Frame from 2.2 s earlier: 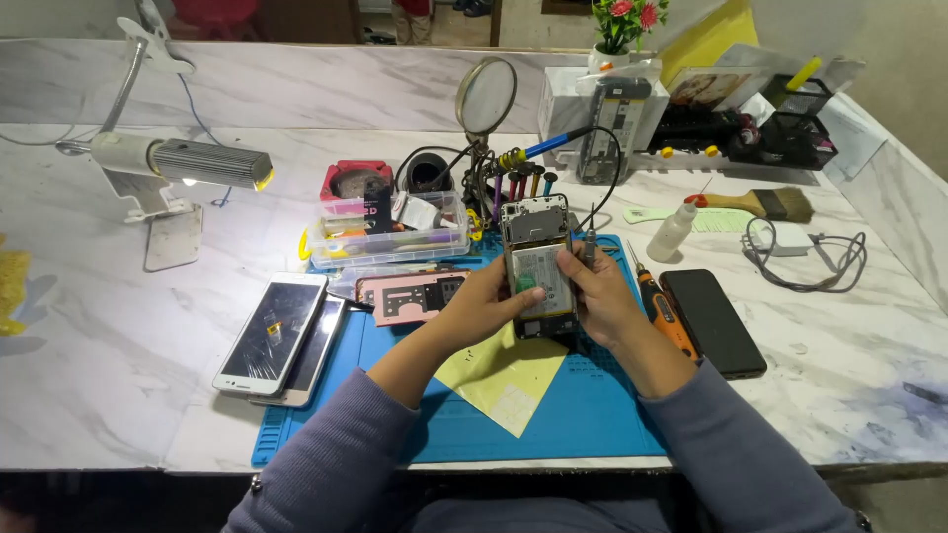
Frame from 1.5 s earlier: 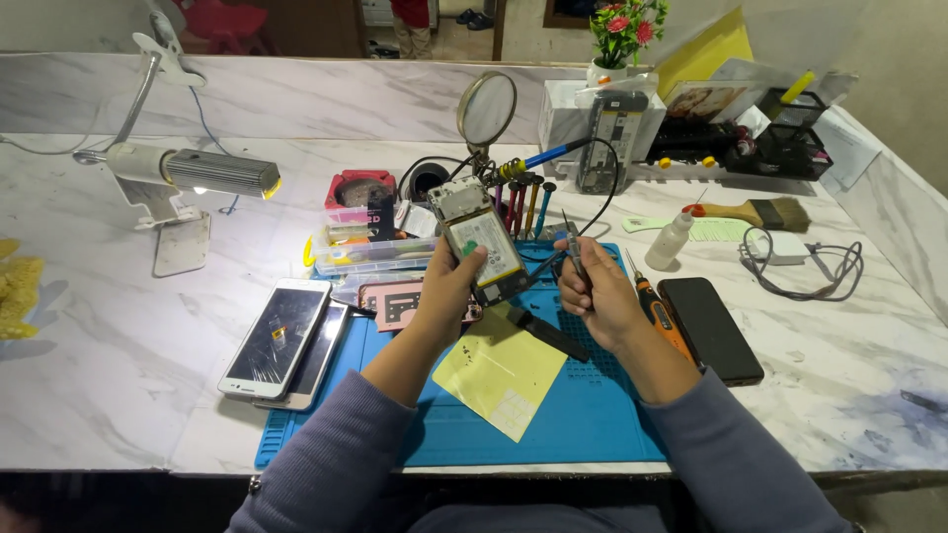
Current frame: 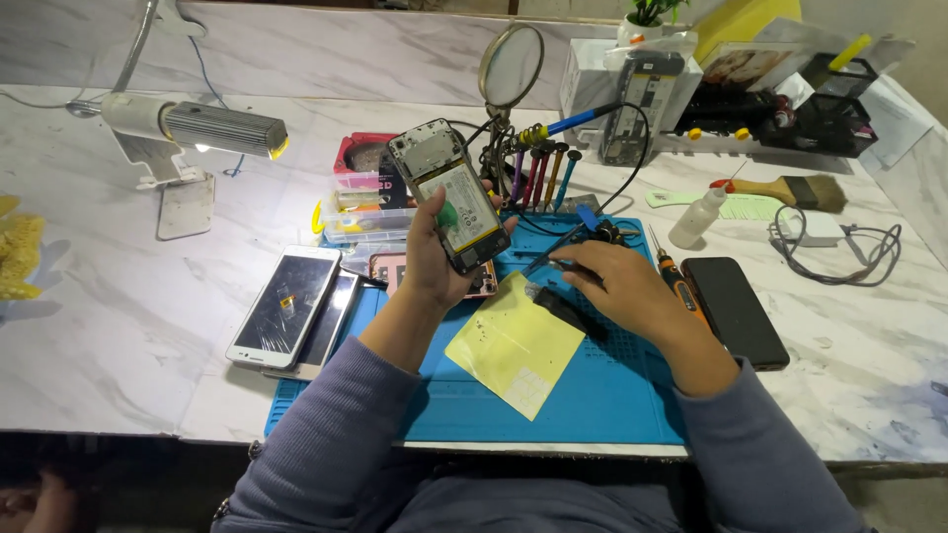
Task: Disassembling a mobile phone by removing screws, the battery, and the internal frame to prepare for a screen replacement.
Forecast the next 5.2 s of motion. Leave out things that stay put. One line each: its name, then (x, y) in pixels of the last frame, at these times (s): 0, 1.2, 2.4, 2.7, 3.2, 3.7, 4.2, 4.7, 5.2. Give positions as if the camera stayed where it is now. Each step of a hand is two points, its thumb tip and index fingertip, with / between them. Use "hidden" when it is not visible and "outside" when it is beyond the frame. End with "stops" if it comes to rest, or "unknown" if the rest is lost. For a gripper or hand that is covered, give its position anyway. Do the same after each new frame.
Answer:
opened phone with exposed battery: (450, 195) (461, 199) (463, 202) (464, 203) (496, 224) (507, 231) stops
gray precision screwdriver: (575, 268) (572, 292) (557, 311) (556, 310) (606, 263) (620, 247) (614, 250) stops
left hand: (439, 190)/(475, 177) (447, 187)/(487, 182) (449, 190)/(492, 188) (451, 190)/(492, 187) (507, 220)/(511, 205) (525, 231)/(529, 216) stops
right hand: (562, 267)/(554, 252) (569, 277)/(560, 288) (546, 326)/(539, 309) (545, 325)/(541, 311) (582, 274)/(592, 262) (607, 248)/(620, 241) (597, 253)/(608, 244) stops

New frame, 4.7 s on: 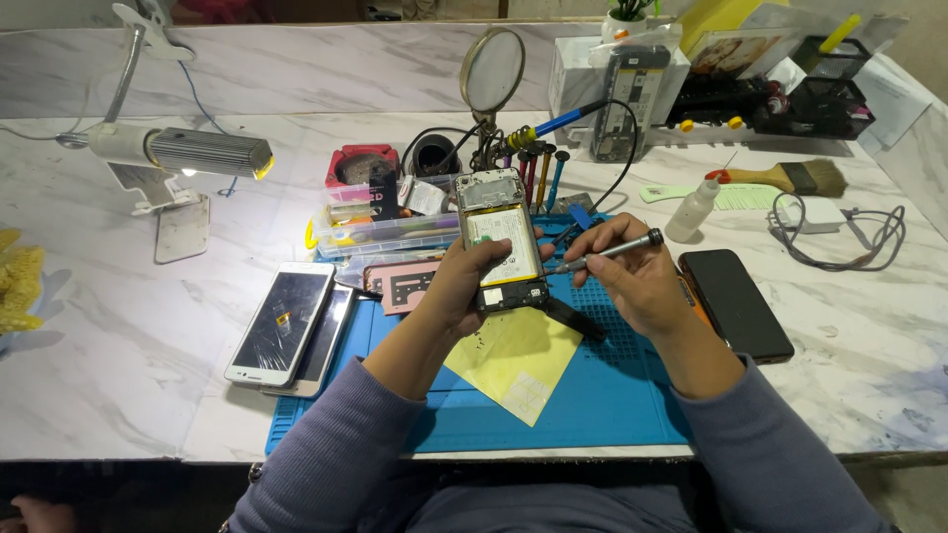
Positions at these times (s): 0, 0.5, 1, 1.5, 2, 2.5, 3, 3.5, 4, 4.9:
opened phone with exposed battery: (501, 241) (501, 241) (502, 242) (501, 242) (506, 237) (521, 222) (515, 221) (506, 219) (498, 216) (526, 235)
left hand: (515, 244)/(524, 228) (516, 244)/(523, 227) (517, 244)/(524, 227) (516, 244)/(523, 228) (521, 245)/(512, 216) (546, 281)/(531, 237) (547, 284)/(530, 244) (542, 273)/(522, 241) (539, 264)/(517, 236) (545, 287)/(530, 255)
right hand: (589, 257)/(598, 248) (590, 258)/(599, 249) (588, 258)/(597, 249) (585, 259)/(596, 252) (587, 263)/(596, 255) (597, 262)/(608, 255) (588, 267)/(595, 265) (600, 260)/(608, 257) (599, 261)/(607, 258) (582, 275)/(641, 234)

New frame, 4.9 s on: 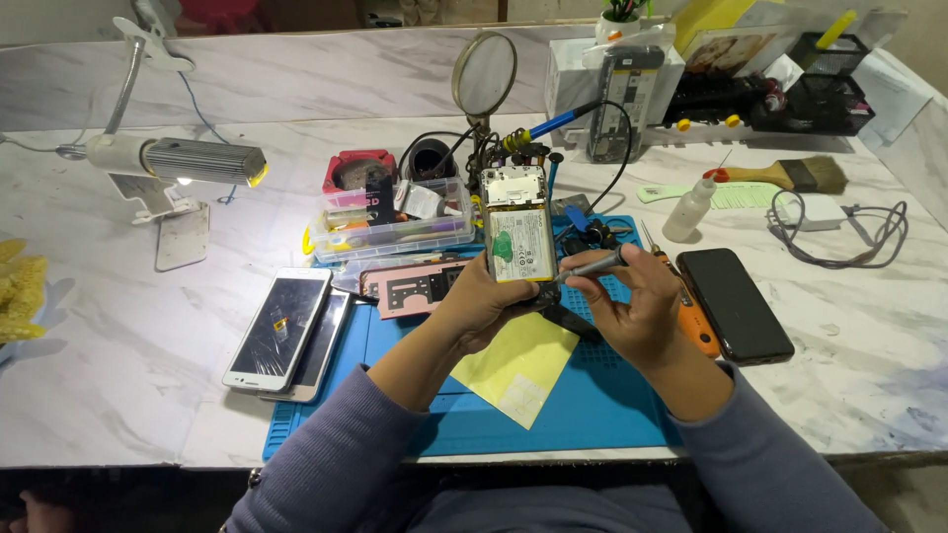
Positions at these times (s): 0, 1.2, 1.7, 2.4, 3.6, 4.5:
opened phone with exposed battery: (520, 237) (521, 241) (525, 242) (518, 236) (518, 239) (470, 210)
gray precision screwdriver: (590, 268) (571, 273) (579, 277) (575, 275) (562, 281) (540, 298)
left hand: (539, 289)/(525, 257) (542, 291)/(530, 262) (542, 293)/(531, 262) (543, 288)/(531, 254) (541, 288)/(531, 256) (504, 251)/(490, 222)
right hand: (573, 276)/(630, 234) (556, 282)/(581, 247) (560, 282)/(600, 252) (553, 280)/(589, 249) (551, 285)/(576, 265) (531, 312)/(558, 267)

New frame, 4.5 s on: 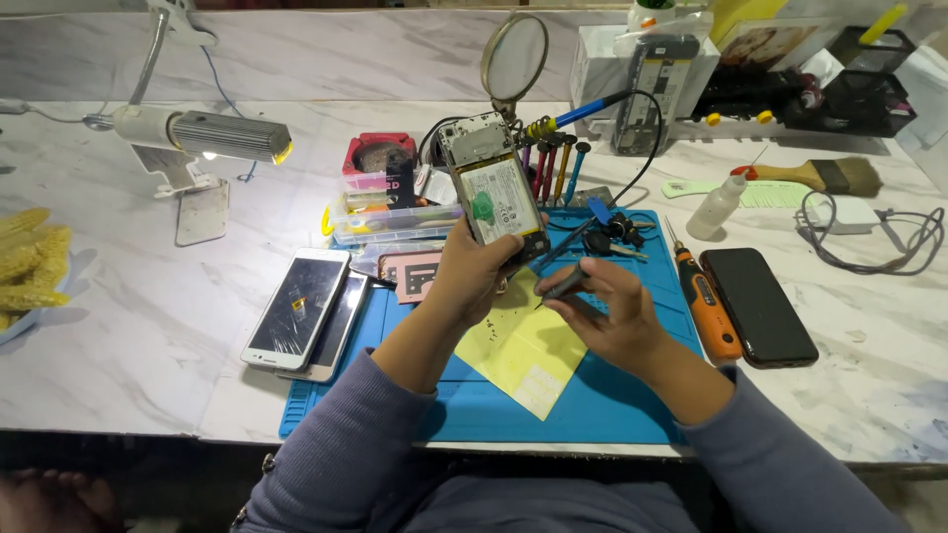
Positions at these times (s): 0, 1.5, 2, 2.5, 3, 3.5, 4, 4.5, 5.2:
opened phone with exposed battery: (495, 191) (498, 190) (516, 201) (521, 206) (523, 208) (523, 207) (524, 211) stops
gray precision screwdriver: (563, 284) (573, 272) (640, 233) (632, 232) (622, 239) (621, 246) (624, 271) (620, 265) (612, 265)
left hand: (528, 234)/(513, 205) (526, 235)/(514, 205) (536, 249)/(523, 217) (545, 251)/(532, 220) (543, 252)/(529, 223) (567, 254)/(536, 222) (563, 256)/(523, 218) stops
right hand: (552, 297)/(584, 253) (553, 290)/(616, 235) (609, 247)/(708, 202) (602, 247)/(694, 203) (594, 252)/(679, 210) (595, 260)/(687, 217) (595, 281)/(693, 261) (586, 275)/(681, 251) (588, 273)/(666, 239)

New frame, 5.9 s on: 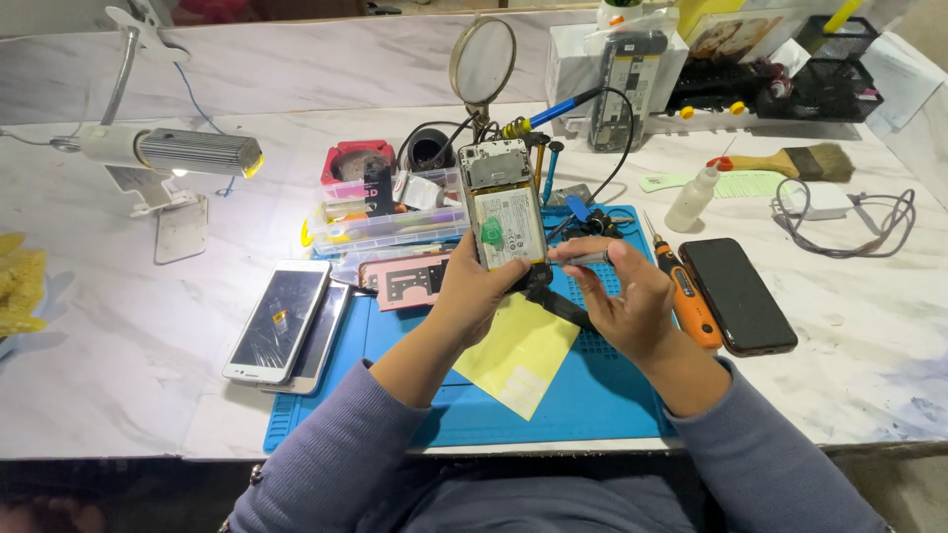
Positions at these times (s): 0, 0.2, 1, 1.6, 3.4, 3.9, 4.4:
opened phone with exposed battery: (505, 216) (513, 221) (513, 222) (517, 227) hidden hidden (410, 232)
left hand: (529, 259)/(506, 226) (536, 264)/(512, 229) (540, 266)/(517, 230) (534, 268)/(516, 238) outside (465, 239)/(448, 231) (404, 254)/(398, 223)
right hand: (566, 267)/(612, 225) (576, 268)/(640, 223) (573, 272)/(615, 250) (569, 270)/(613, 235) unknown

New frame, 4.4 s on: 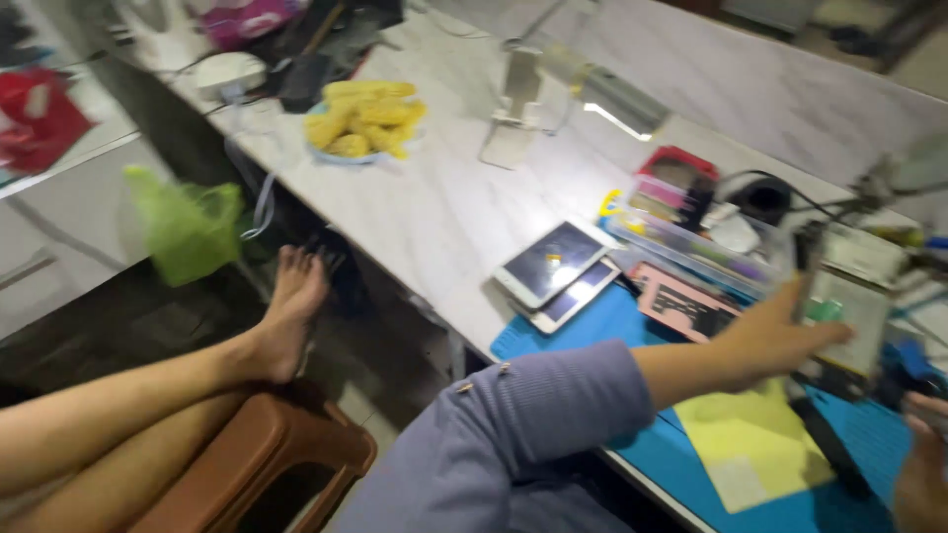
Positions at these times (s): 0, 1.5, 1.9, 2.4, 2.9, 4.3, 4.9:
opened phone with exposed battery: (850, 308) outside outside (922, 300) (908, 252) (926, 270) (932, 278)
red phone back cover with pink inside: (687, 306) (687, 306) (687, 306) (687, 306) (687, 306) (873, 401) (899, 428)
left hand: (853, 328)/(814, 285) outside outside (925, 257)/outside (905, 220)/(936, 218) (895, 214)/outside (918, 229)/outside
right hand: (923, 416)/(911, 404) outside outside outside (913, 413)/(925, 390) outside outside

